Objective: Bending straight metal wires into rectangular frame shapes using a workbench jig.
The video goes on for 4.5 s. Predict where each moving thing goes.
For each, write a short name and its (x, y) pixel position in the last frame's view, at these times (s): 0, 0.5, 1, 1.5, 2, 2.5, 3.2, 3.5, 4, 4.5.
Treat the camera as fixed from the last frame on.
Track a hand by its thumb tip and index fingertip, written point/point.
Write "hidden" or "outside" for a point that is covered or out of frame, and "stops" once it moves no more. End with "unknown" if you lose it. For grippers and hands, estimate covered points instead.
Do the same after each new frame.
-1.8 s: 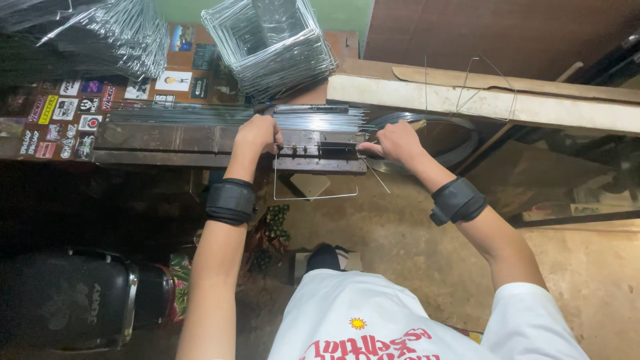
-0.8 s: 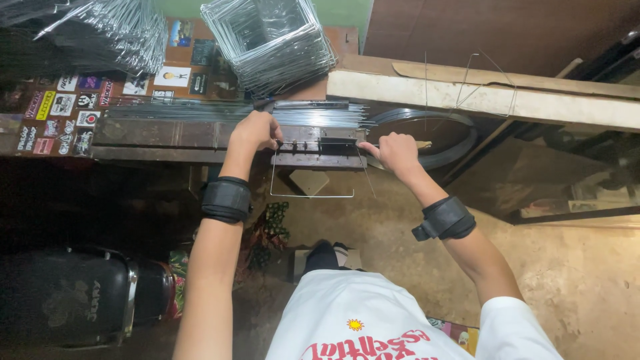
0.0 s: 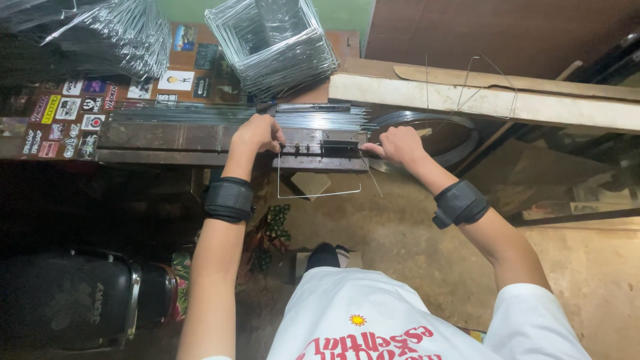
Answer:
metal rod bending tool: (401, 139) (402, 151) (400, 159) (399, 163) (398, 164) (397, 165) (396, 163) (397, 161) (401, 152) (401, 163)
right hand: (363, 148)/(394, 150) (364, 151)/(392, 157) (363, 151)/(388, 162) (363, 151)/(387, 164) (363, 150)/(385, 166) (362, 150)/(385, 165) (362, 150)/(384, 165) (362, 149)/(383, 163) (363, 150)/(387, 157) (365, 153)/(387, 165)

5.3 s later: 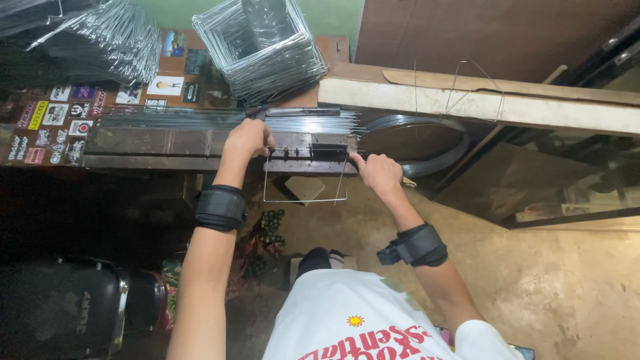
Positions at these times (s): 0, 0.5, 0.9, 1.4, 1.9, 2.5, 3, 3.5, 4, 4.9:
bent wire frame: (306, 175) (307, 175) (306, 176) (309, 178) (308, 177) (310, 177) (315, 173) (323, 170) (323, 186) (326, 195)
metal rod bending tool: (386, 171) (387, 167) (376, 167) (372, 181) (364, 182) (372, 174) (377, 168) (371, 160) (355, 153) (369, 159)
left hand: (264, 155)/(267, 145) (264, 157)/(268, 148) (263, 155)/(268, 147) (269, 158)/(273, 146) (268, 156)/(272, 148) (278, 152)/(273, 144) (303, 144)/(297, 142) (309, 156)/(308, 147) (305, 161)/(303, 144) (302, 163)/(302, 151)
right hand: (352, 154)/(372, 172) (353, 155)/(365, 167) (358, 168)/(363, 168) (349, 189)/(351, 186) (347, 189)/(347, 185) (350, 179)/(349, 175) (354, 168)/(352, 160) (364, 161)/(348, 144) (346, 158)/(338, 152) (355, 160)/(355, 149)

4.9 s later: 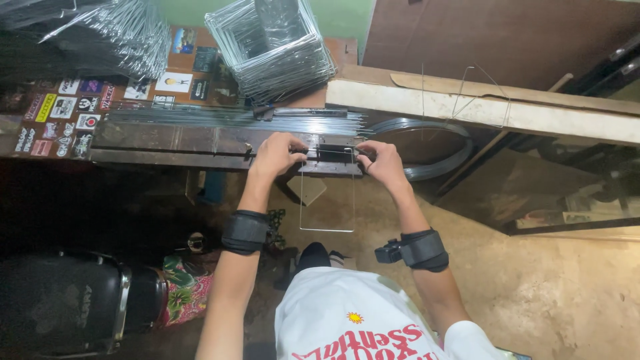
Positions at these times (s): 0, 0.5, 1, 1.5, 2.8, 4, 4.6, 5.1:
metal rod bending tool: (372, 156) (377, 151) (375, 156) (377, 159) (366, 117) (363, 116) (376, 126) (380, 130)
right hand: (359, 156)/(359, 145) (356, 154)/(361, 149) (357, 161)/(360, 151) (357, 160)/(361, 150) (355, 154)/(361, 133) (354, 151)/(356, 129) (358, 153)/(376, 136) (356, 154)/(378, 143)

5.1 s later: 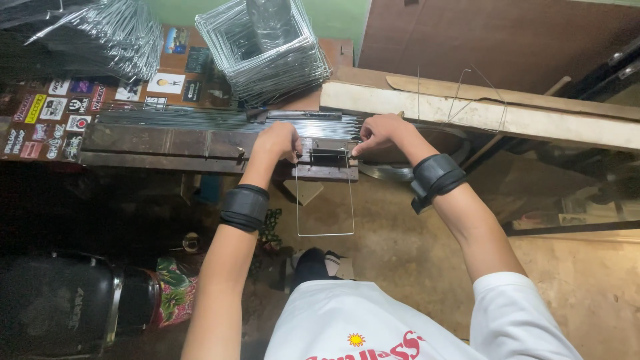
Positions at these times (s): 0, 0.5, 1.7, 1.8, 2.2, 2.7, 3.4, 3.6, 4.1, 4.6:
metal rod bending tool: (379, 133) (382, 146) (391, 162) (391, 162) (393, 167) (392, 166) (392, 168) (392, 170) (390, 171) (396, 166)
right hand: (355, 157)/(376, 145) (352, 155)/(371, 155) (359, 155)/(383, 167) (359, 156)/(383, 167) (361, 156)/(384, 170) (360, 155)/(382, 169) (360, 156)/(382, 170) (361, 156)/(382, 172) (360, 155)/(380, 171) (361, 156)/(380, 164)

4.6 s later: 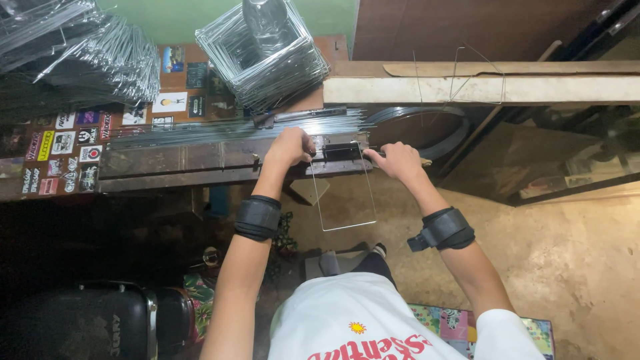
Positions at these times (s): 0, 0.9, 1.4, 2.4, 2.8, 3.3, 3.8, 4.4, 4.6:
bent wire frame: (343, 188) (343, 189) (340, 188) (344, 153) (334, 164) (337, 164) (335, 170) (330, 162) (331, 163)
metal rod bending tool: (401, 158) (390, 178) (376, 202) (384, 152) (377, 176) (386, 167) stops
left hand: (308, 160)/(309, 150) (309, 161)/(308, 151) (313, 156)/(315, 151) (296, 148)/(305, 147) (291, 151)/(297, 135) (297, 148)/(299, 131) (300, 143)/(299, 145) (289, 136)/(291, 137) (297, 138)/(296, 139)
right hand: (365, 152)/(384, 158) (373, 183)/(374, 180) (361, 204)/(364, 202) (381, 147)/(374, 132) (370, 163)/(355, 146) (377, 152)/(372, 137) (367, 152)/(361, 138) (368, 149)/(364, 141) (368, 152)/(364, 146)

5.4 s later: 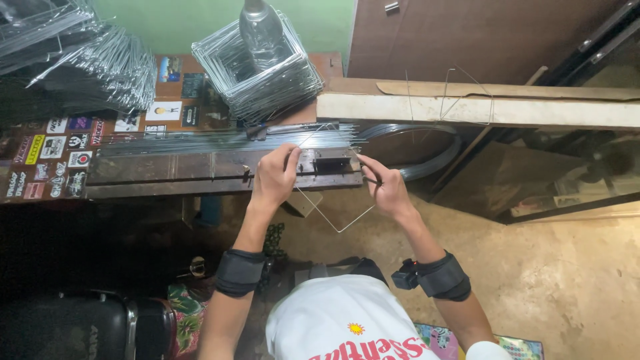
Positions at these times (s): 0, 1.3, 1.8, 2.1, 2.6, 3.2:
bent wire frame: (332, 178) (320, 183) (317, 175) (314, 174) (307, 141) (283, 96)
metal rod bending tool: (378, 183) (345, 177) (357, 178) (359, 179) (361, 170) (345, 130)
left hand: (297, 150)/(297, 148) (296, 152)/(297, 148) (278, 142)/(280, 142) (277, 144)/(278, 144) (259, 137)/(267, 139) (229, 110)/(228, 90)
right hand: (365, 168)/(361, 154) (354, 187)/(332, 166) (356, 177)/(340, 152) (348, 166)/(342, 154) (349, 164)/(361, 132) (334, 125)/(321, 111)

